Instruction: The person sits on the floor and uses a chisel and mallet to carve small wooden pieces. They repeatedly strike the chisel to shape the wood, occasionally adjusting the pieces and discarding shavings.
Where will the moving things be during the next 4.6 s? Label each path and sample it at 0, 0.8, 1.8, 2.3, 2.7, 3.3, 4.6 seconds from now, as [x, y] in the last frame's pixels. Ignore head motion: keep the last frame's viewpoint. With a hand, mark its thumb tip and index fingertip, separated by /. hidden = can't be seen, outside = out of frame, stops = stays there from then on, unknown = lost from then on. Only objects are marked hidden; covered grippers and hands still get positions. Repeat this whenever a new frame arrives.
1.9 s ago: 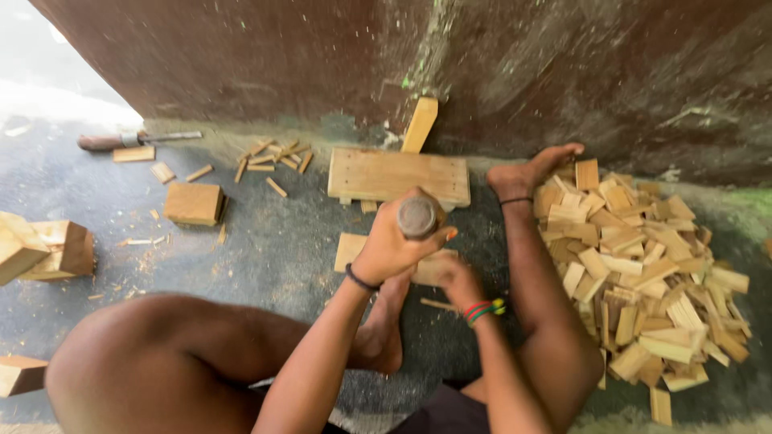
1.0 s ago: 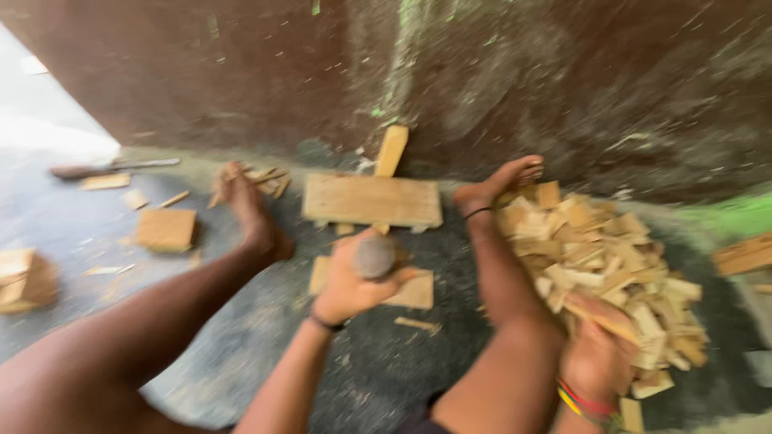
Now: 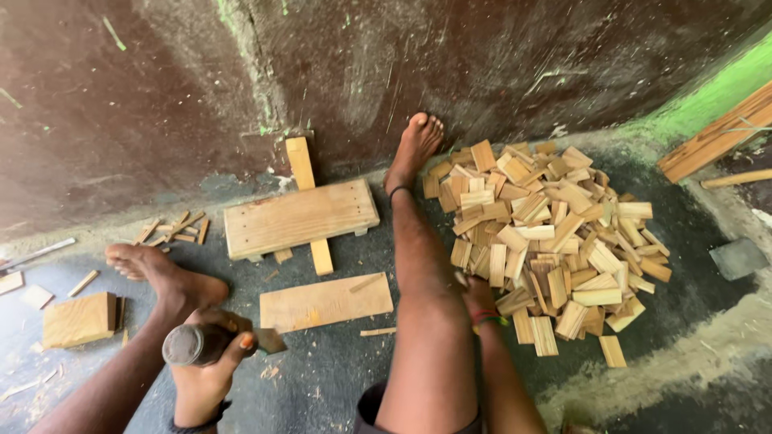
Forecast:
wide chisel with dark round handle: [211, 342] [219, 338] [143, 362] [154, 357] [211, 351] [168, 359] [207, 374]
thin wood splinter: [378, 332] [378, 332] [378, 332] [378, 332] [371, 350] hidden hidden
short wooden stick: [461, 278] [465, 240] hidden hidden hidden hidden hidden
left hand: [249, 344]/[231, 334] [261, 332]/[246, 324] [172, 348]/[159, 350] [186, 340]/[173, 340] [243, 341]/[228, 338] [185, 349]/[176, 345] [230, 313]/[216, 311]
right hand: [452, 282]/[460, 280] [454, 242]/[452, 241] [207, 254]/[199, 213] [369, 260]/[370, 253] [385, 352]/[380, 334] [407, 196]/[421, 195] [503, 270]/[509, 254]

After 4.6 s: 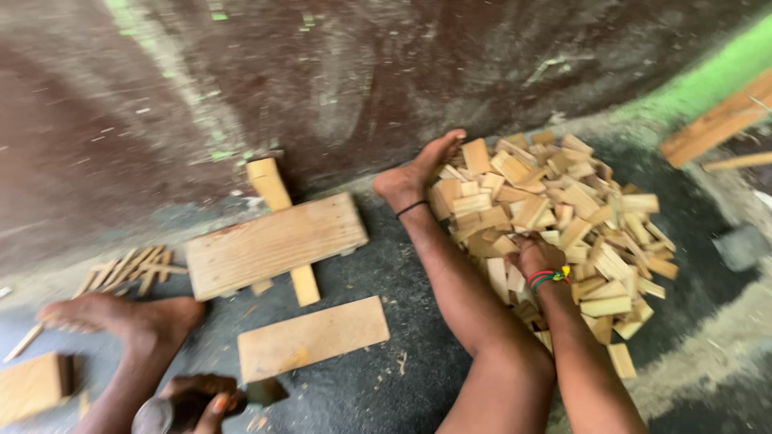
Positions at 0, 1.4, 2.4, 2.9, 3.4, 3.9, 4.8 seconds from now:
wide chisel with dark round handle: [199, 407] outside [388, 295] [395, 284] [366, 267] [380, 284] [400, 278]
narrow wooden slat: [507, 246] [339, 306] hidden hidden hidden hidden hidden
left hand: [218, 336]/[202, 334] [296, 412]/[267, 402] [409, 315]/[395, 283] [410, 291]/[391, 268] [393, 297]/[385, 262] [396, 318]/[400, 280] [403, 320]/[412, 286]
right hand: [513, 255]/[519, 237] [352, 306]/[352, 301] [451, 268]/[447, 262] [459, 262]/[457, 256] [477, 257]/[473, 249] [413, 260]/[426, 245] [274, 246]/[328, 251]

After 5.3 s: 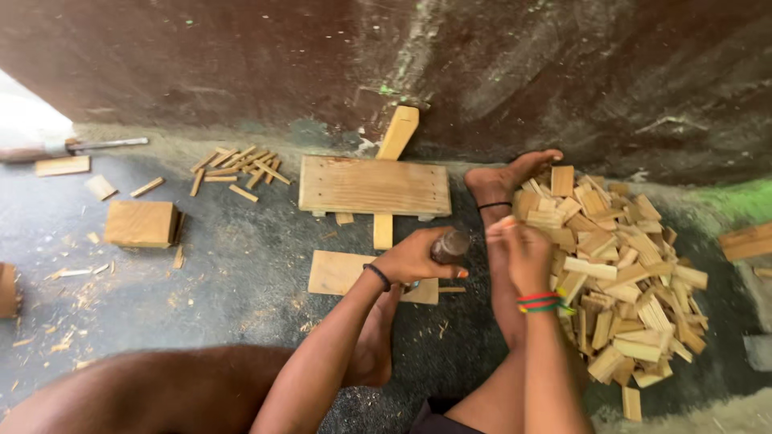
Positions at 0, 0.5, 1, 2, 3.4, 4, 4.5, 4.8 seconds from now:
wide chisel with dark round handle: [443, 251] [395, 211] [227, 191] [248, 186] [433, 239] [465, 220] [459, 233] [460, 241]
narrow wooden slat: hidden hidden [400, 280] [394, 260] hidden hidden hidden hidden
split wooden stick: [451, 289] [439, 276] hidden hidden [249, 144] stops
left hand: [460, 272]/[457, 245] [431, 217]/[409, 202] [260, 172]/[238, 177] [299, 171]/[284, 185] [461, 250]/[442, 232] [484, 244]/[469, 215] [481, 254]/[462, 228] [467, 256]/[467, 227]
right hand: [505, 223]/[492, 234] [446, 276]/[447, 276] [389, 182]/[401, 162] [395, 263]/[396, 255] [466, 249]/[464, 239] [542, 222]/[540, 215] [478, 162]/[504, 152] [383, 211]/[422, 218]

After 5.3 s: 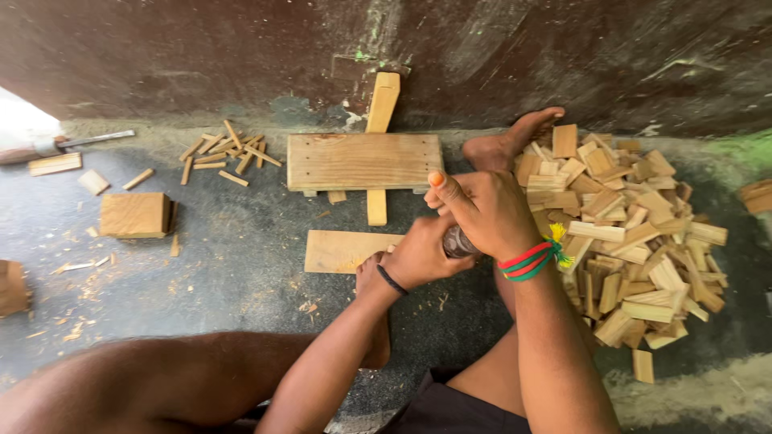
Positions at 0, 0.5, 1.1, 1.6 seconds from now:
wide chisel with dark round handle: [457, 241] [460, 241] [458, 239] [478, 237]
left hand: [474, 259]/[469, 226] [473, 261]/[472, 222] [478, 257]/[468, 225] [490, 247]/[470, 220]
right hand: [437, 182]/[440, 201] [435, 169]/[444, 198] [446, 149]/[448, 189] [456, 150]/[459, 161]

